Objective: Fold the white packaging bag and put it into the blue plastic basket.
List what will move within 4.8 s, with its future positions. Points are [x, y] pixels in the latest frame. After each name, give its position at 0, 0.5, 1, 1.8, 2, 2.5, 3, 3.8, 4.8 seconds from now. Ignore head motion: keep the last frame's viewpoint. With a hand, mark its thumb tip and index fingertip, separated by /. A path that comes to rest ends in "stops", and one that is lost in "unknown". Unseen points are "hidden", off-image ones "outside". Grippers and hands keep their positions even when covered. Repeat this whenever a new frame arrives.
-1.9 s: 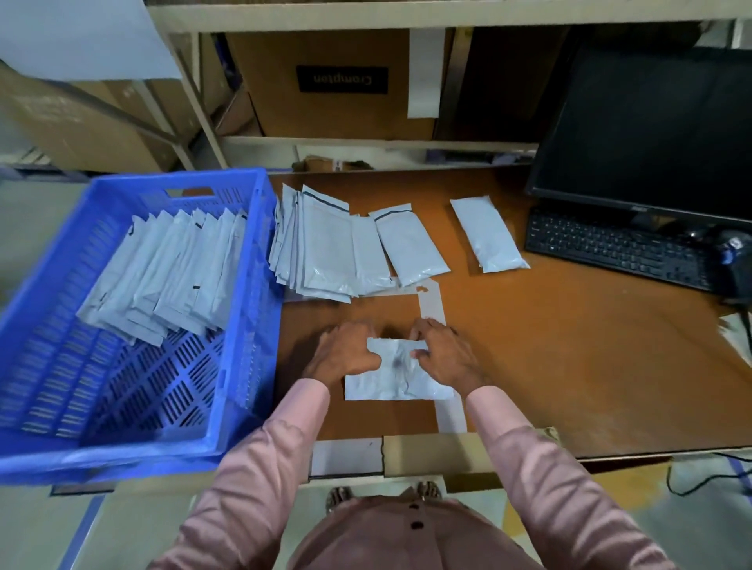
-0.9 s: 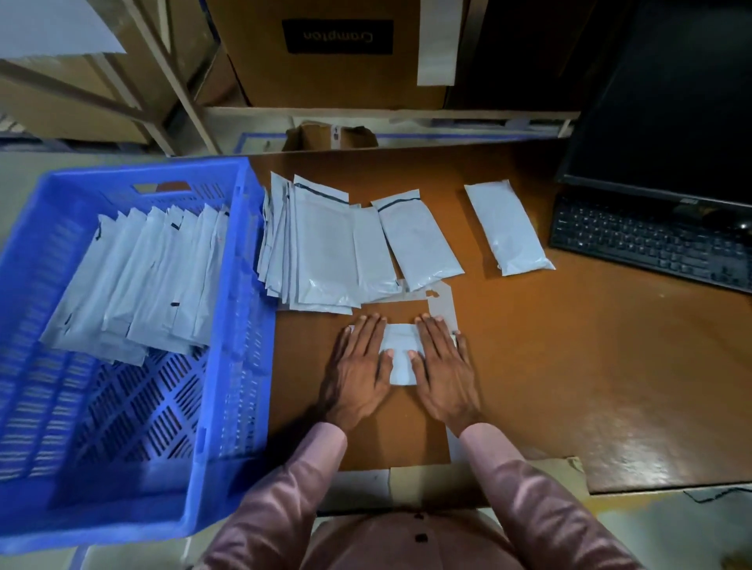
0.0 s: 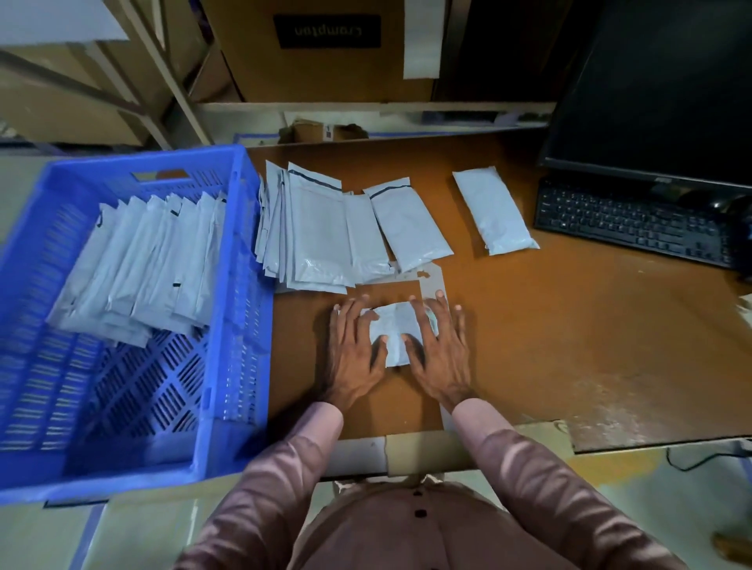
white packaging bag: [396, 331] [396, 333] [395, 332] [390, 342] [388, 342] [397, 343] [397, 343] [389, 347] [390, 347]
left hand: [381, 334]/[373, 314] [386, 333]/[382, 307] [387, 333]/[382, 306] [373, 347]/[369, 319] [373, 346]/[371, 319] [390, 351]/[386, 322] [382, 347]/[380, 317] [365, 398]/[375, 370] [374, 349]/[366, 318]
right hand: [404, 333]/[417, 298] [406, 333]/[411, 304] [405, 333]/[409, 302] [400, 357]/[398, 325] [399, 355]/[397, 324] [416, 350]/[416, 320] [419, 344]/[416, 318] [429, 390]/[419, 377] [398, 354]/[407, 318]

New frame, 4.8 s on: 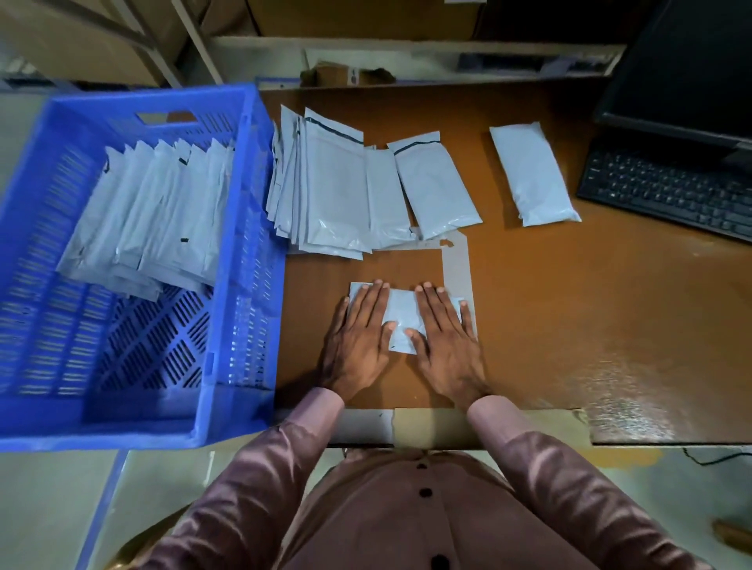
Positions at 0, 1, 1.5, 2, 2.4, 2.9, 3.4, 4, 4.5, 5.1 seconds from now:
white packaging bag: [405, 320] [376, 290] [251, 226] [143, 290] [174, 336] [198, 341] [212, 321] [206, 317] [201, 316] hidden
left hand: [388, 321]/[382, 287] [336, 257]/[343, 254] [195, 194]/[204, 164] [140, 245]/[149, 235] [183, 296]/[200, 294] [212, 302]/[232, 299] [220, 277]/[240, 272] [219, 275]/[237, 270] [218, 281]/[237, 273] [165, 296]/[182, 283]
right hand: [413, 327]/[425, 290] [418, 325]/[412, 295] [268, 253]/[267, 231] [127, 321]/[128, 284] [163, 362]/[171, 341] [186, 357]/[184, 330] [184, 362]/[199, 356] [167, 352]/[181, 353] [165, 348]/[180, 347] [121, 363]/[145, 336]

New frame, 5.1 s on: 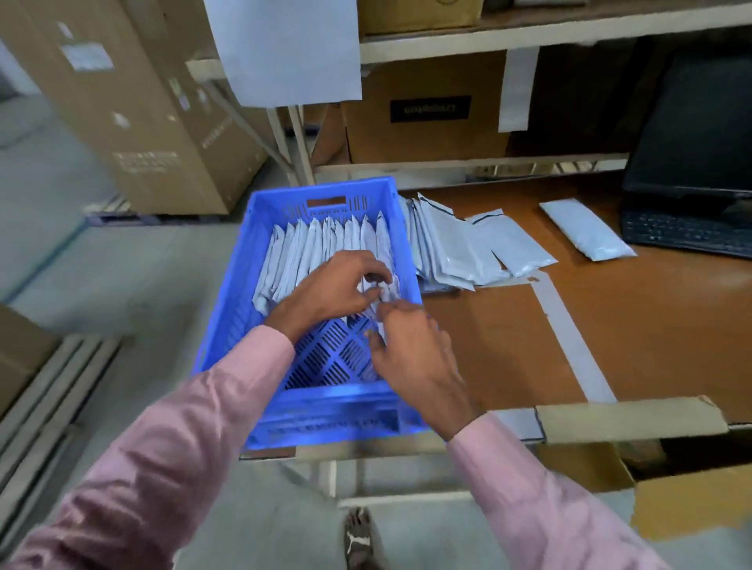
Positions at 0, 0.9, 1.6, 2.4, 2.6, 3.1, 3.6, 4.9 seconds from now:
white packaging bag with black stripe: [511, 243] [511, 243] [511, 243] [534, 350] [536, 365] [520, 368] [526, 372] [525, 372]
left hand: [377, 291]/[388, 282] [575, 291]/[575, 276] [552, 290]/[542, 261] [599, 360]/[594, 345] [584, 357]/[561, 336] [555, 355]/[537, 335] [549, 353]/[538, 330] [516, 347]/[504, 327]
right hand: [371, 326]/[378, 311] [614, 292]/[613, 276] [575, 279]/[573, 257] [632, 354]/[601, 336] [627, 356]/[598, 341] [577, 352]/[564, 335] [573, 352]/[561, 330] [549, 347]/[535, 328]

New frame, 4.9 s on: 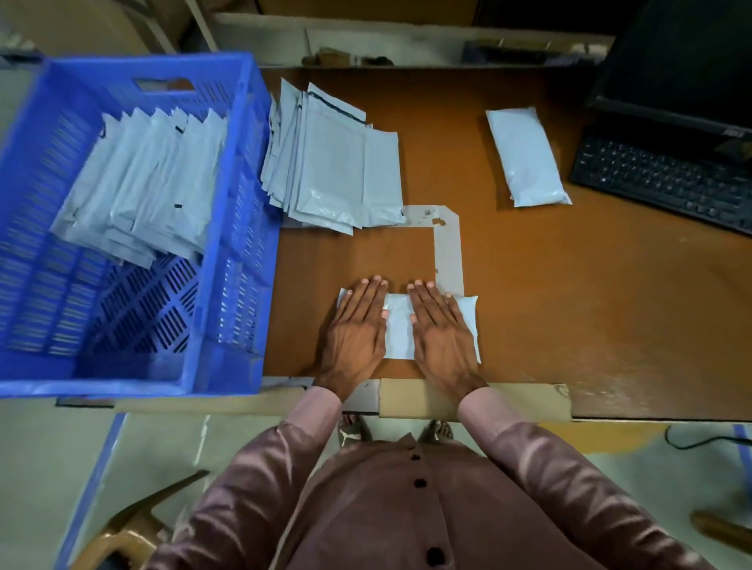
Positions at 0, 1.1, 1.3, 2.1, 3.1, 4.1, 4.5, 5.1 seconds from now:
white packaging bag with black stripe: [407, 327] [407, 324] [407, 326] [408, 325] [406, 326] [407, 301] stops
left hand: [380, 312]/[379, 284] [379, 314]/[378, 286] [379, 338]/[373, 304] [402, 334]/[397, 297] [380, 327]/[394, 301] [396, 320]/[400, 278] [396, 322]/[400, 280] [374, 321]/[381, 276]
right hand: [418, 314]/[416, 287] [411, 319]/[413, 289] [407, 339]/[408, 307] [430, 336]/[441, 300] [433, 328]/[433, 285] [423, 312]/[423, 278] [423, 309]/[423, 277] [435, 324]/[436, 279]

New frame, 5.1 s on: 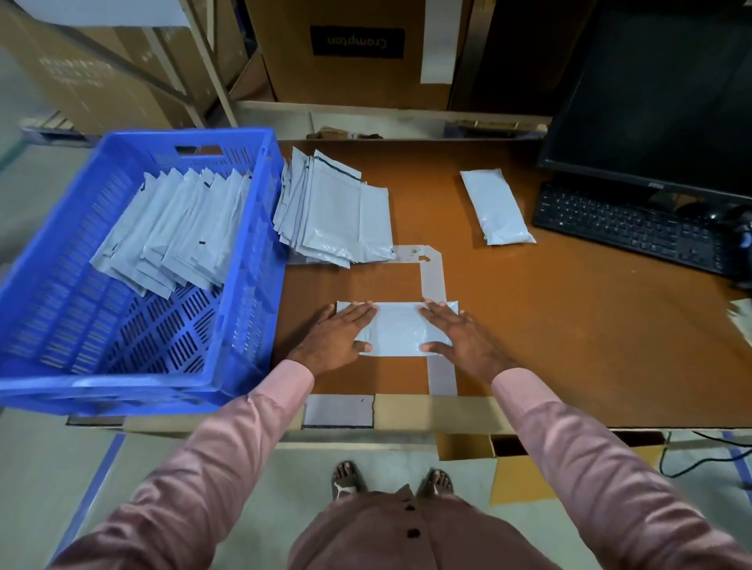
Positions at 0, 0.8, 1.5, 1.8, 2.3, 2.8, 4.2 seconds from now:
left hand: [368, 343]/[374, 303] [354, 346]/[361, 308] [379, 337]/[382, 305] [382, 330]/[383, 300] [393, 335]/[393, 303] [379, 342]/[377, 306] [338, 315]/[368, 296]
right hand: [422, 344]/[422, 305] [442, 347]/[440, 306] [412, 339]/[410, 307] [410, 336]/[410, 306] [407, 338]/[408, 308] [417, 344]/[418, 311] [399, 361]/[411, 331]

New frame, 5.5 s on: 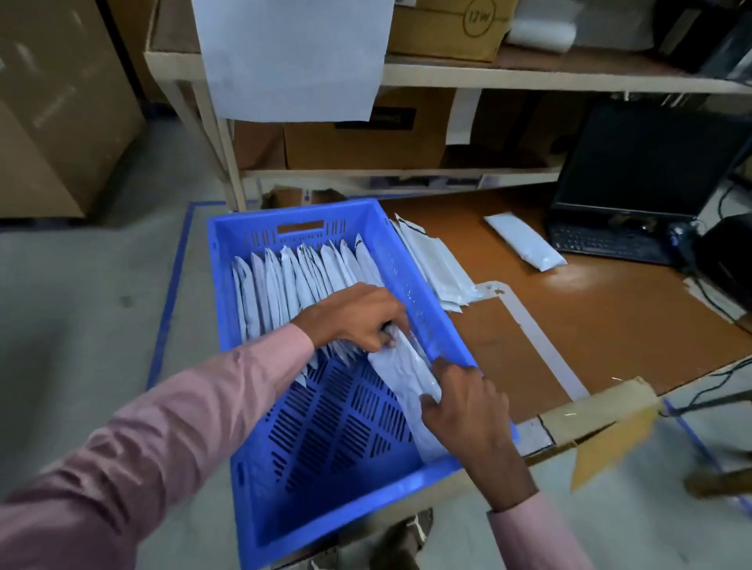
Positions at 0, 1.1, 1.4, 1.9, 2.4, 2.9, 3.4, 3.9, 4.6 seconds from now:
white packaging bag with black stripe: [408, 382] [404, 384] [401, 385] [403, 374] [407, 379] [405, 393] [400, 393] [402, 390] [424, 403]
left hand: [391, 341]/[408, 333] [387, 358]/[408, 338] [374, 358]/[401, 336] [374, 329]/[395, 329] [385, 343]/[399, 330] [393, 354]/[402, 338] [392, 354]/[401, 338] [380, 326]/[395, 332] [399, 323]/[404, 309]
right hand: [426, 391]/[440, 383] [433, 398]/[435, 383] [438, 409]/[433, 395] [424, 408]/[431, 393] [429, 397]/[430, 394] [434, 394]/[431, 386] [403, 414]/[404, 400] [405, 410]/[409, 397] [422, 367]/[424, 354]

